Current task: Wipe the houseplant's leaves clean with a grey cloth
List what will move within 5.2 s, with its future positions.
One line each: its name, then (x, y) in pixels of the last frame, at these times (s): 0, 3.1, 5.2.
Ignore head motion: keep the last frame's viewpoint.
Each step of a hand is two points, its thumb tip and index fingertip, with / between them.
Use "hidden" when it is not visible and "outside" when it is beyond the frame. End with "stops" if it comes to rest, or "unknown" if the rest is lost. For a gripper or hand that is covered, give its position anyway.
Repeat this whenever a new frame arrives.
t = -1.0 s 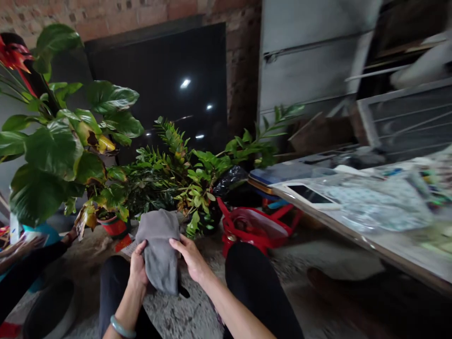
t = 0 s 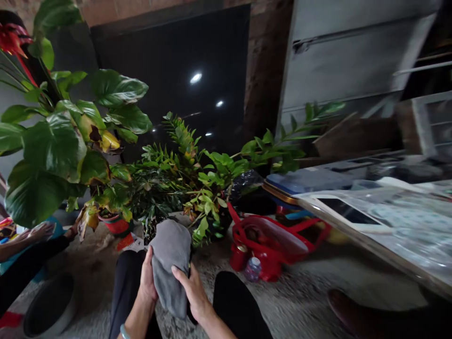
grey cloth: (172, 264) (167, 218) (163, 257)
right hand: (173, 269)/(175, 261) (168, 213)/(171, 211) (164, 251)/(166, 250)

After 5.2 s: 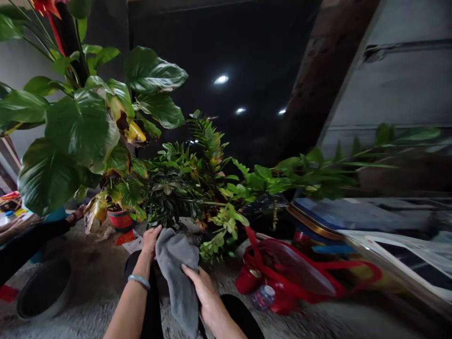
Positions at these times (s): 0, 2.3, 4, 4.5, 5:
grey cloth: (179, 273) (200, 218) (190, 222) (187, 270) (189, 224)
right hand: (183, 267)/(182, 265) (201, 222)/(202, 219) (195, 224)/(195, 222) (190, 261)/(190, 262) (196, 231)/(194, 227)

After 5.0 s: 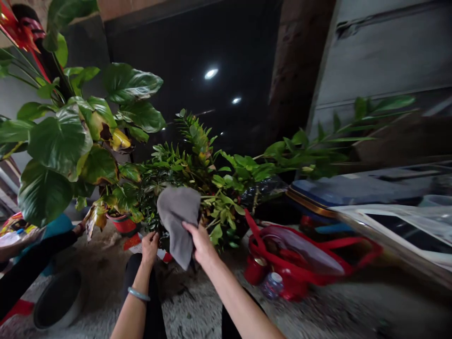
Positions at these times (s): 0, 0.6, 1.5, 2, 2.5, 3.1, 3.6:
grey cloth: (179, 220) (177, 245) (190, 214) (190, 250) (197, 254) (178, 249) (176, 238)
left hand: (159, 233)/(161, 238) (159, 237)/(161, 237) (160, 236)/(162, 243) (159, 239)/(161, 245) (144, 270)/(148, 265) (122, 287)/(125, 285) (135, 255)/(139, 258)
right hand: (184, 226)/(184, 222) (179, 237)/(180, 236) (192, 222)/(195, 220) (194, 243)/(193, 241) (203, 235)/(198, 234) (179, 233)/(177, 231) (181, 218)/(185, 217)

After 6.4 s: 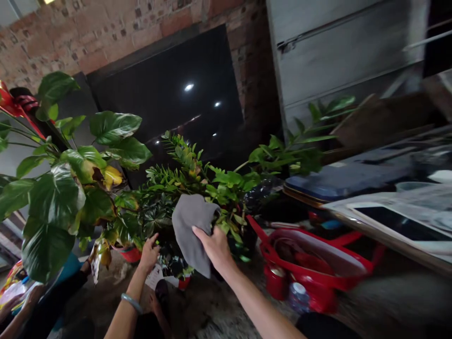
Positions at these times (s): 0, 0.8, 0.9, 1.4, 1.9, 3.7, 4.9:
grey cloth: (194, 229) (181, 279) (188, 283) (186, 292) (185, 291) (162, 264) (174, 255)
left hand: (159, 247)/(158, 234) (168, 257)/(169, 259) (168, 261)/(169, 261) (163, 273)/(164, 263) (166, 276)/(165, 260) unknown
right hand: (194, 228)/(198, 224) (181, 264)/(179, 261) (190, 271)/(188, 266) (186, 275)/(184, 273) (184, 270)/(183, 270) (164, 258)/(163, 255) (174, 250)/(174, 251)

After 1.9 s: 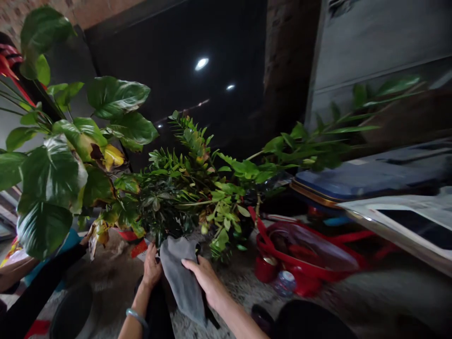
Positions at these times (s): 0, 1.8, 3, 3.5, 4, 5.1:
grey cloth: (183, 276) (162, 250) (174, 241) (184, 235) (183, 216) (152, 231)
right hand: (184, 257)/(182, 255) (164, 245)/(163, 240) (175, 236)/(174, 237) (186, 233)/(187, 231) (185, 223)/(186, 222) (158, 235)/(158, 227)

